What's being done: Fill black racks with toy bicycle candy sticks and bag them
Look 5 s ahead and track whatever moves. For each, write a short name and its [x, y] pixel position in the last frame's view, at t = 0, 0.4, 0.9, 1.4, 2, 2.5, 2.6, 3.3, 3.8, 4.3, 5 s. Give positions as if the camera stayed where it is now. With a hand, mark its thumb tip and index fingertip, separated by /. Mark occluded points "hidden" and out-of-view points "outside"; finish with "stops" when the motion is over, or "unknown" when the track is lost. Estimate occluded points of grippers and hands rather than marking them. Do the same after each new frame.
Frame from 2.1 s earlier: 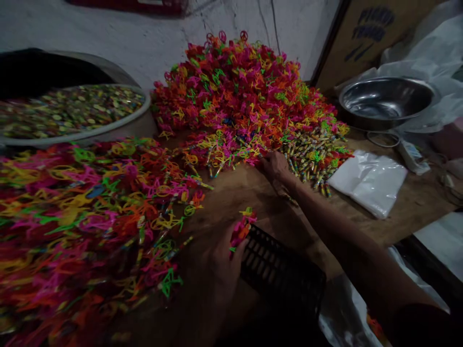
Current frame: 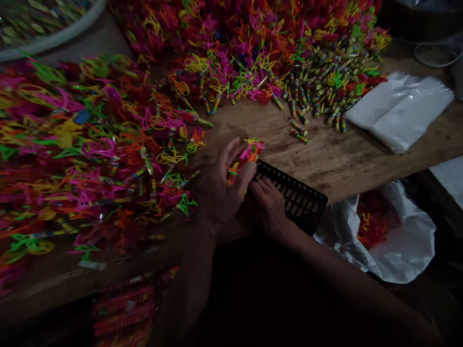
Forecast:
bunch of pink, yellow and green toy bicycle candy sticks: hidden hidden hidden hidden [286, 147] [286, 155] [279, 158] [262, 156] [257, 153] [232, 149] [232, 149]
left hand: [246, 163]/[242, 139] [248, 176]/[237, 147] [245, 179]/[240, 152] [244, 181]/[242, 154] [252, 175]/[240, 141] [248, 173]/[248, 144] [247, 172]/[247, 143] [266, 174]/[248, 132] [257, 165]/[251, 138] [240, 177]/[239, 147] unknown
right hand: [247, 191]/[242, 192] [248, 192]/[243, 193] [260, 110]/[257, 119] [204, 118]/[206, 119] [285, 159]/[288, 161] [268, 162]/[269, 175] [266, 163]/[266, 174] [262, 168]/[261, 169] [266, 171]/[259, 171] [218, 108]/[213, 110] [288, 158]/[285, 156]

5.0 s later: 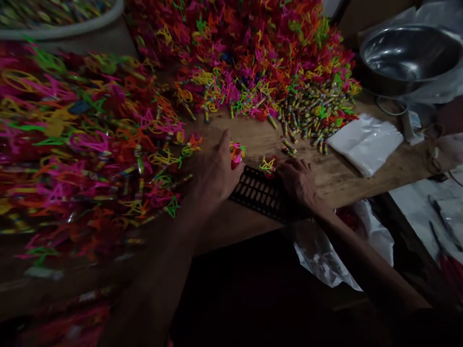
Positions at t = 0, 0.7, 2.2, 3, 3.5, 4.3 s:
bunch of red, yellow and green toy bicycle candy sticks: [268, 167] [258, 175] [250, 185] [247, 188] [245, 188] [232, 184]
right hand: [279, 171]/[276, 170] [262, 186]/[261, 185] [243, 193]/[244, 192] [241, 192]/[239, 189] [243, 193]/[239, 194] [238, 194]/[234, 200]

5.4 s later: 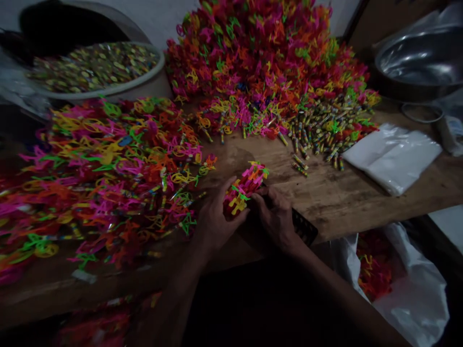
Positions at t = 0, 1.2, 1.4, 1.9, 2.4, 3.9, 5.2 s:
bunch of pink and orange toy bicycle candy sticks: hidden [274, 174] [275, 176] [286, 189] hidden [251, 184] [251, 184]
left hand: [245, 207]/[236, 178] [240, 191]/[236, 168] [244, 194]/[236, 168] [239, 197]/[241, 164] [240, 185]/[243, 164] [251, 190]/[247, 165] [248, 196]/[249, 168]
right hand: [254, 195]/[252, 199] [285, 180]/[287, 183] [286, 184]/[283, 185] [276, 198]/[275, 192] unknown

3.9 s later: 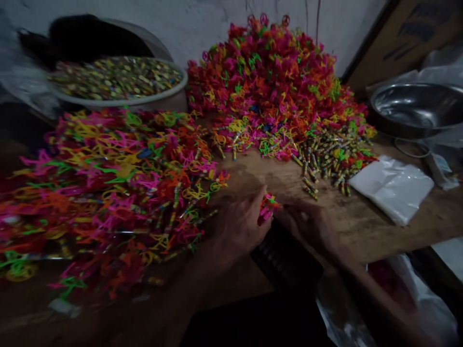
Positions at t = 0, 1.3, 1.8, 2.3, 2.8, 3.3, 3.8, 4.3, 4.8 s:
bunch of green and red toy bicycle candy sticks: hidden hidden hidden hidden [290, 226] [295, 223] [294, 240] [289, 239] [290, 240]
left hand: [266, 212]/[263, 185] [264, 218]/[264, 189] [265, 207]/[258, 181] [270, 207]/[256, 177] [257, 240]/[253, 194] [262, 242]/[253, 200] [265, 258]/[241, 209] [262, 245]/[248, 205] [262, 245]/[247, 205]
right hand: [285, 204]/[277, 204] [230, 143]/[224, 129] [291, 162]/[286, 152] [300, 198]/[295, 192] [300, 234]/[294, 228] [305, 228]/[298, 224] [277, 248]/[278, 248] [274, 243]/[273, 246] [274, 243]/[273, 245]

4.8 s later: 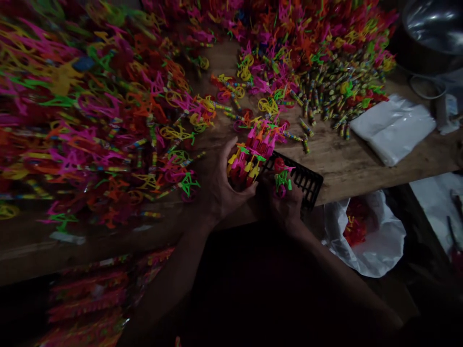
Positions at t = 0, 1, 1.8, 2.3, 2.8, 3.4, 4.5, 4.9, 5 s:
bunch of green and red toy bicycle candy sticks: [282, 176] [288, 170] [271, 177] [265, 175] [261, 175] stops
bunch of pink and red toy bicycle candy sticks: hidden hidden hidden hidden hidden [281, 133] [294, 149] [278, 151] [278, 154]
left hand: [254, 183]/[236, 139] [254, 184]/[235, 141] [254, 184]/[234, 141] [256, 184]/[236, 140] [251, 188]/[224, 140] [268, 163]/[269, 125] [259, 178]/[276, 136] [261, 178]/[274, 134] [266, 179]/[275, 128]
right hand: [266, 180]/[265, 183] [269, 176]/[268, 177] [267, 183]/[260, 179] [265, 182]/[256, 174] [267, 183]/[261, 176] [289, 144]/[287, 140] [282, 153]/[276, 153] [276, 158]/[271, 154] [276, 158]/[271, 152]

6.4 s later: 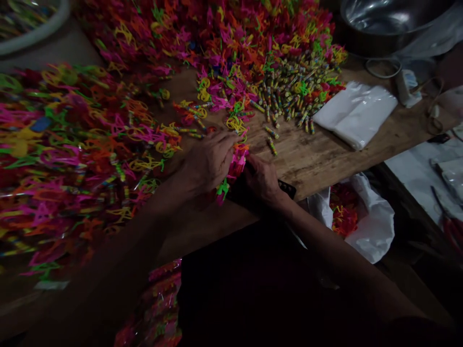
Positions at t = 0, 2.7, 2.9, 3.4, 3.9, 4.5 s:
left hand: [234, 148]/[244, 139] [211, 138]/[221, 125] [210, 137]/[221, 127] [216, 135]/[225, 132] [224, 138]/[222, 135] [242, 152]/[245, 145]
right hand: [243, 165]/[237, 163] [241, 167]/[233, 158] [241, 169]/[235, 165] [240, 168]/[235, 168] [264, 147]/[260, 151] [260, 116]/[259, 119]

